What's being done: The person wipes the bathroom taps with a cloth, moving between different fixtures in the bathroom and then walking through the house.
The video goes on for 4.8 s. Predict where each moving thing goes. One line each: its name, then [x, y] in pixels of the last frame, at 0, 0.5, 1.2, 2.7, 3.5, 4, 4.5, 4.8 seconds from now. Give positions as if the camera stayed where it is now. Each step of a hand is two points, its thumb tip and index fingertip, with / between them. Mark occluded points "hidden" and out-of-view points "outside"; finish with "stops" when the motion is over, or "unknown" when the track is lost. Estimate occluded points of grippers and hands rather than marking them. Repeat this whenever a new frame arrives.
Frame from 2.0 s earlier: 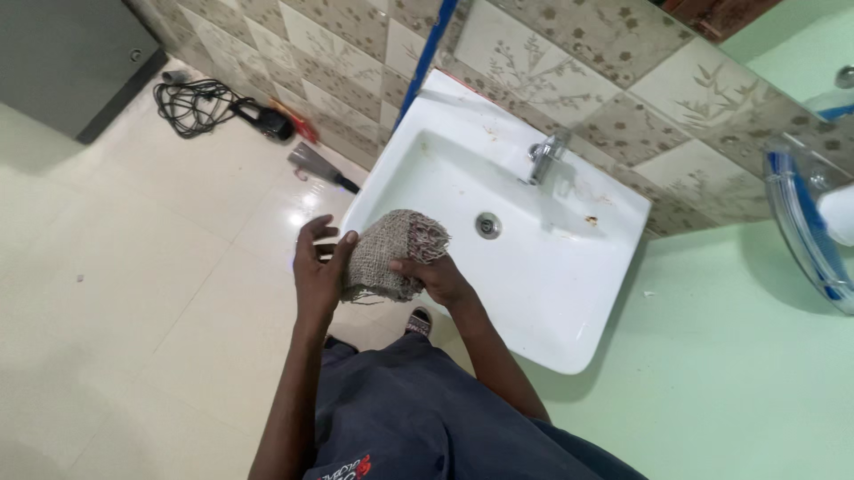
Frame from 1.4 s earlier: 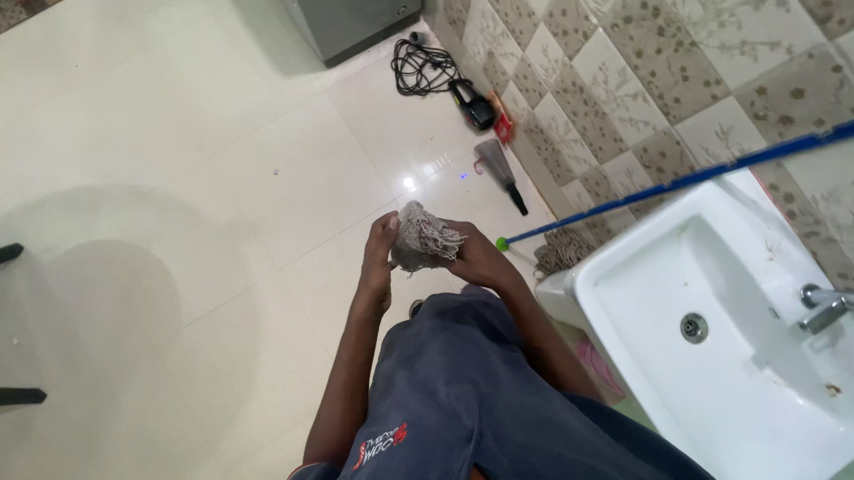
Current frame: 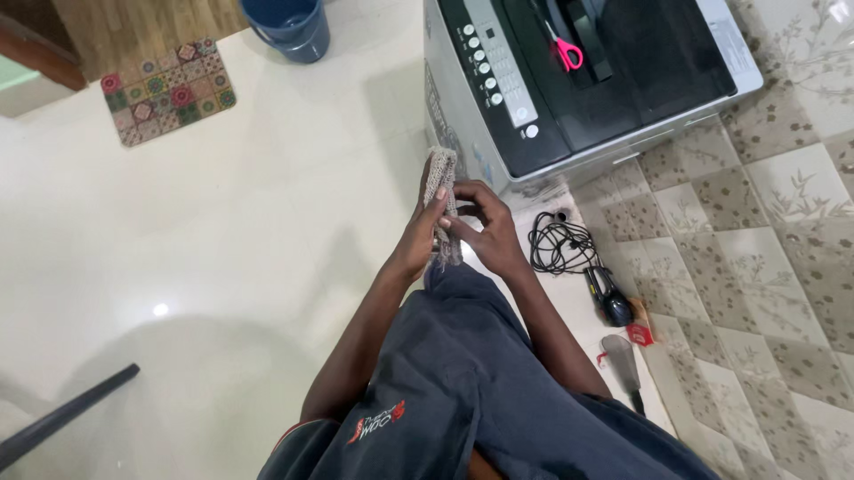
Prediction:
beige woven cloth: [442, 197] outside outside outside outside outside outside outside
left hand: [436, 194]/[448, 180] outside outside outside outside outside outside outside
right hand: [445, 221]/[448, 194] outside outside outside outside outside outside outside

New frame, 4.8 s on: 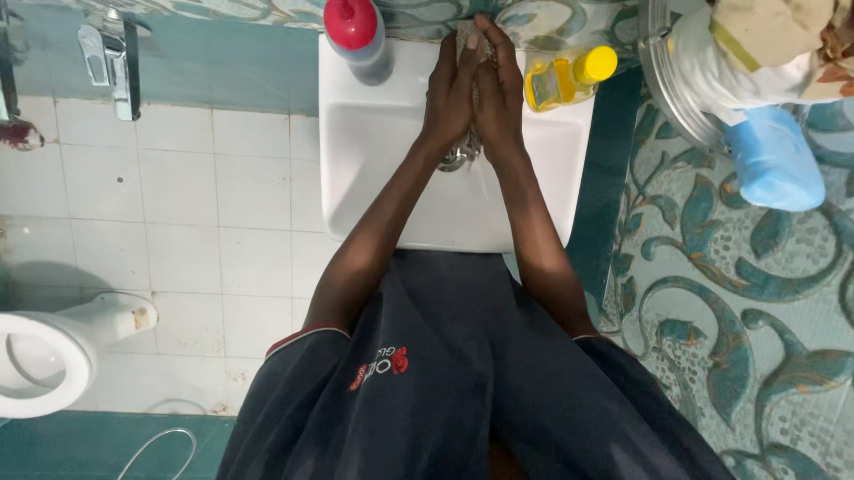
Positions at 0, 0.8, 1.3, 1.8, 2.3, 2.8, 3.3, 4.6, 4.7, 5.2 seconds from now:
beige woven cloth: [471, 47] [474, 32] [473, 121] [461, 96] [390, 171] [110, 182] outside [50, 30] [79, 23] [99, 64]
left hand: [470, 44]/[474, 33] [479, 42]/[475, 26] [469, 149]/[447, 109] [466, 114]/[456, 78] [388, 187]/[379, 148] [109, 187]/[65, 138] outside [75, 54]/[36, 22] [81, 30]/[67, 9] [92, 89]/[82, 59]
right hand: [484, 62]/[481, 20] [497, 42]/[494, 6] [484, 149]/[501, 109] [481, 118]/[491, 82] [397, 195]/[419, 164] [142, 181]/[153, 147] outside [62, 52]/[73, 27] [92, 40]/[110, 36] [108, 97]/[128, 73]

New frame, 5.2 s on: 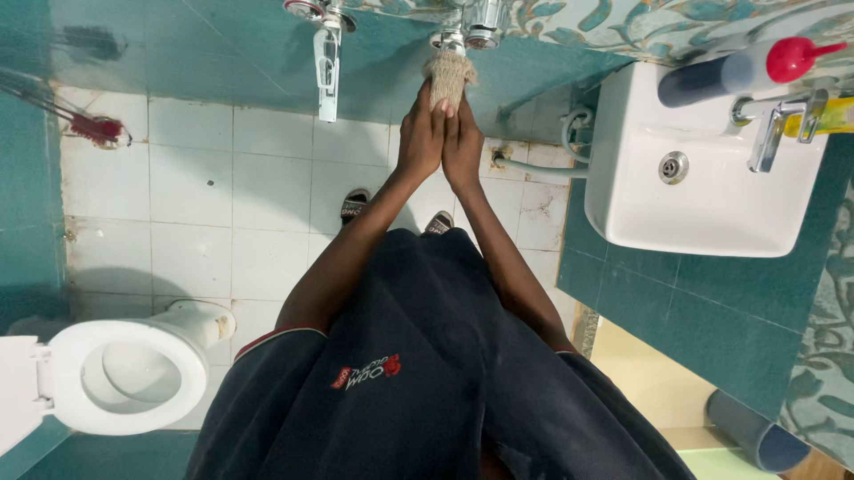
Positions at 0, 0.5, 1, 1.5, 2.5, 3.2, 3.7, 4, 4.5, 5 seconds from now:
beige woven cloth: [450, 80] [447, 89] [325, 24] outside [314, 30] [343, 163] [325, 80] [353, 169] [432, 82] [455, 189]
left hand: [445, 102]/[431, 74] [433, 110]/[429, 77] [333, 47]/[265, 3] outside [317, 36]/[326, 43] [335, 141]/[346, 141] [318, 65]/[307, 41] [342, 161]/[334, 140] [428, 71]/[420, 49] [447, 187]/[440, 163]
right hand: [452, 109]/[459, 88] [446, 117]/[444, 109] [357, 47]/[366, 7] outside [323, 43]/[325, 21] [359, 148]/[367, 131] [360, 79]/[360, 52] [377, 166]/[373, 139] [468, 89]/[473, 62] [479, 189]/[481, 162]

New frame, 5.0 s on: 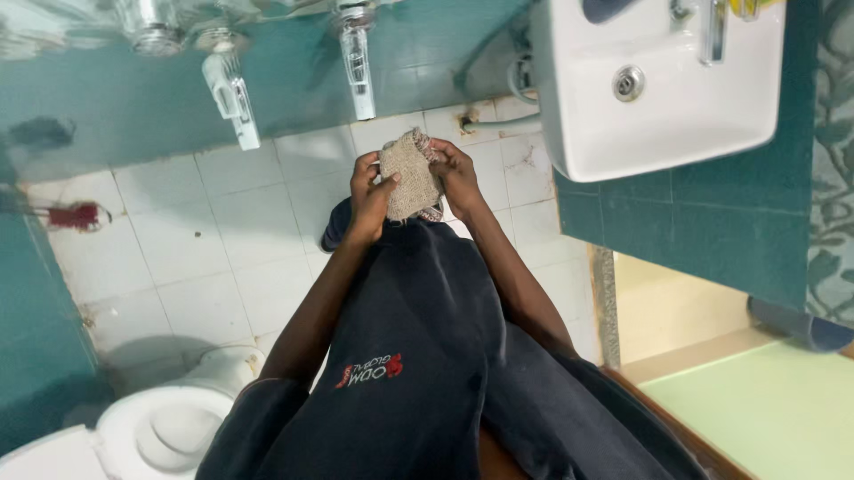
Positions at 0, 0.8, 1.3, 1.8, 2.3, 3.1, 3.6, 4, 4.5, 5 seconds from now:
beige woven cloth: [410, 176] [441, 417] outside outside outside outside outside outside outside outside
left hand: [399, 177]/[386, 155] [440, 418]/[472, 436] outside outside outside outside outside outside outside outside
right hand: [434, 169]/[428, 141] [429, 422]/[459, 421] outside outside outside outside outside outside outside outside

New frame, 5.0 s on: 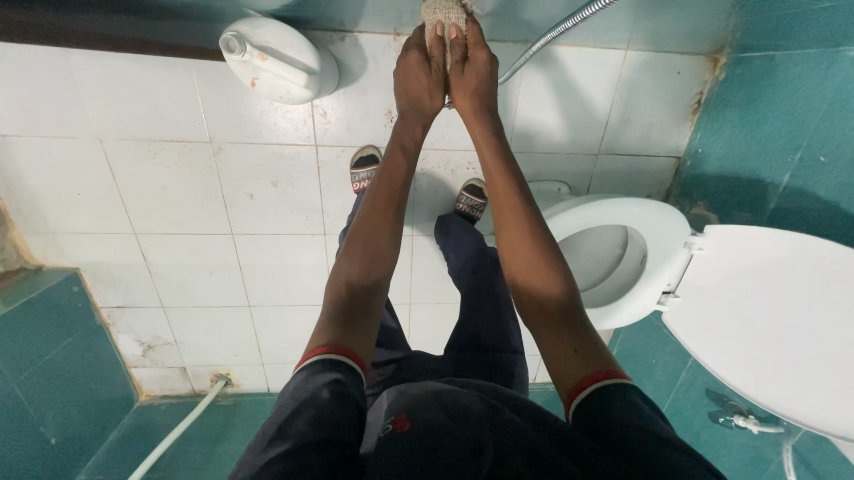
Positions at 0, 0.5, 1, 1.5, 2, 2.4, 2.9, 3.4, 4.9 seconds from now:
beige woven cloth: [444, 19] [445, 45] [428, 218] [155, 360] outside outside outside outside outside
left hand: [436, 28]/[437, 26] [440, 73]/[429, 49] [427, 217]/[411, 210] [161, 399]/[146, 349] outside outside outside outside outside
right hand: [457, 29]/[462, 8] [452, 74]/[471, 37] [431, 221]/[430, 220] [194, 388]/[160, 326] outside outside outside outside outside

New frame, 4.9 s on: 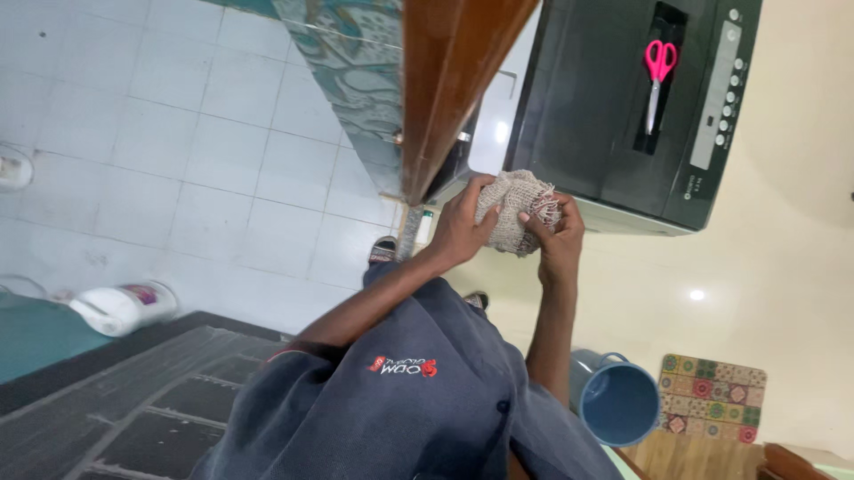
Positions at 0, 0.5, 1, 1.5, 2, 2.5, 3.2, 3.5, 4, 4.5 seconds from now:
beige woven cloth: [516, 211] [624, 251] [677, 204] [680, 181] [759, 227] [740, 238] [658, 215] [634, 215] [600, 260] [554, 335]
left hand: [496, 204]/[489, 177] [617, 255]/[603, 225] [680, 208]/[671, 173] [688, 182]/[689, 159] [769, 237]/[794, 214] [752, 236]/[750, 202] [653, 232]/[642, 201] [628, 218]/[611, 186] [586, 292]/[580, 237] [533, 361]/[536, 333]
right hand: [523, 216]/[543, 196] [629, 255]/[646, 231] [678, 209]/[688, 187] [678, 184]/[696, 169] [759, 251]/[760, 177] [733, 252]/[734, 236] [688, 223]/[681, 204] [668, 220]/[687, 191] [615, 284]/[624, 245] [564, 347]/[571, 310]

